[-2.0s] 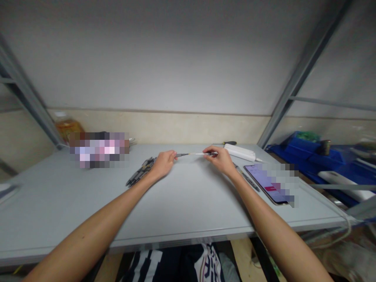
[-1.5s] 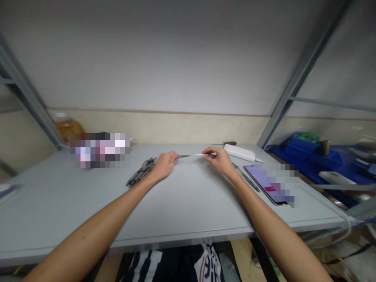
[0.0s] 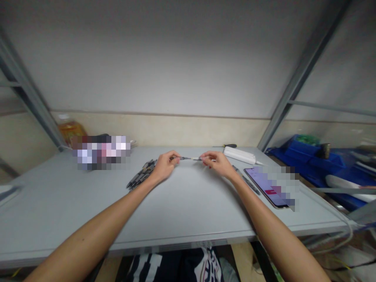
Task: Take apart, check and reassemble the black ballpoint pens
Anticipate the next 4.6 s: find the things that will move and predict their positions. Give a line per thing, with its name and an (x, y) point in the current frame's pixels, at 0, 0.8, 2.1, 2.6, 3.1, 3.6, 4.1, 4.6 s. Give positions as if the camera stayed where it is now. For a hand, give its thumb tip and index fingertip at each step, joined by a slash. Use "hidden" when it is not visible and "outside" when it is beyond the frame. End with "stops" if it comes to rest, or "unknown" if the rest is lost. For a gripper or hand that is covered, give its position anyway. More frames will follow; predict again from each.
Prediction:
black ballpoint pen: (192, 158) (193, 160) (193, 163) (195, 164) (196, 161) (196, 164) (198, 162) (209, 165)
left hand: (179, 159)/(180, 159) (180, 160)/(182, 160) (179, 159)/(183, 161) (182, 160)/(187, 163) (183, 162)/(187, 162) (190, 168)/(186, 173) (192, 165)/(187, 171) (199, 169)/(198, 173)
right hand: (201, 158)/(201, 160) (202, 154)/(202, 164) (198, 160)/(201, 170) (200, 162)/(210, 169) (202, 157)/(210, 166) (201, 155)/(204, 163) (203, 150)/(205, 160) (216, 142)/(213, 151)

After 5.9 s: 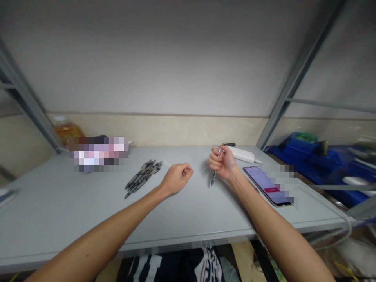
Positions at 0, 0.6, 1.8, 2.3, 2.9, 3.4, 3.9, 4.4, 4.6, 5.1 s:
black ballpoint pen: (216, 167) (215, 168) hidden hidden hidden hidden hidden (238, 176) stops
black ballpoint pen: hidden hidden hidden hidden hidden hidden hidden (182, 176) (188, 167) (190, 159)
left hand: (193, 171)/(193, 175) (192, 172)/(193, 176) (192, 175)/(192, 178) (191, 174)/(191, 178) (190, 174)/(191, 177) (169, 169)/(172, 165) (161, 168)/(166, 165) (189, 172)/(193, 171) (189, 168)/(191, 163) (183, 161)/(185, 160)
right hand: (218, 144)/(221, 155) (217, 145)/(220, 155) (224, 166)/(225, 162) (229, 164)/(225, 162) (219, 164)/(216, 163) (220, 164)/(219, 164) (213, 166)/(214, 164) (190, 176)/(190, 171) (190, 169)/(191, 169) (195, 164)/(196, 156)

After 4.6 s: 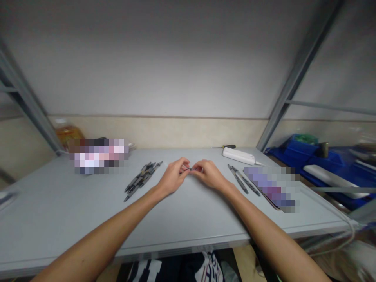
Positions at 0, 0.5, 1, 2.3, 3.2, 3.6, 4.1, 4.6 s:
black ballpoint pen: (188, 170) (190, 162) (196, 171) (192, 170) (194, 167) (190, 165) (191, 162) (191, 159)
left hand: (190, 171)/(191, 166) (184, 164)/(185, 162) (193, 174)/(191, 174) (188, 166)/(188, 176) (191, 168)/(190, 165) (186, 164)/(184, 164) (183, 160)/(179, 161) (181, 159)/(178, 160)
right hand: (191, 172)/(192, 171) (196, 166)/(196, 158) (195, 173)/(198, 176) (197, 169)/(198, 171) (197, 169)/(201, 171) (195, 168)/(194, 169) (197, 163)/(197, 164) (198, 161)/(199, 155)

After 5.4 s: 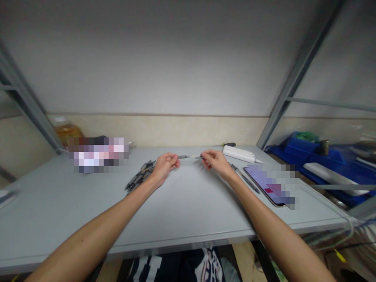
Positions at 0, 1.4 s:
right hand: (201, 153)/(201, 156) (211, 149)/(212, 147)

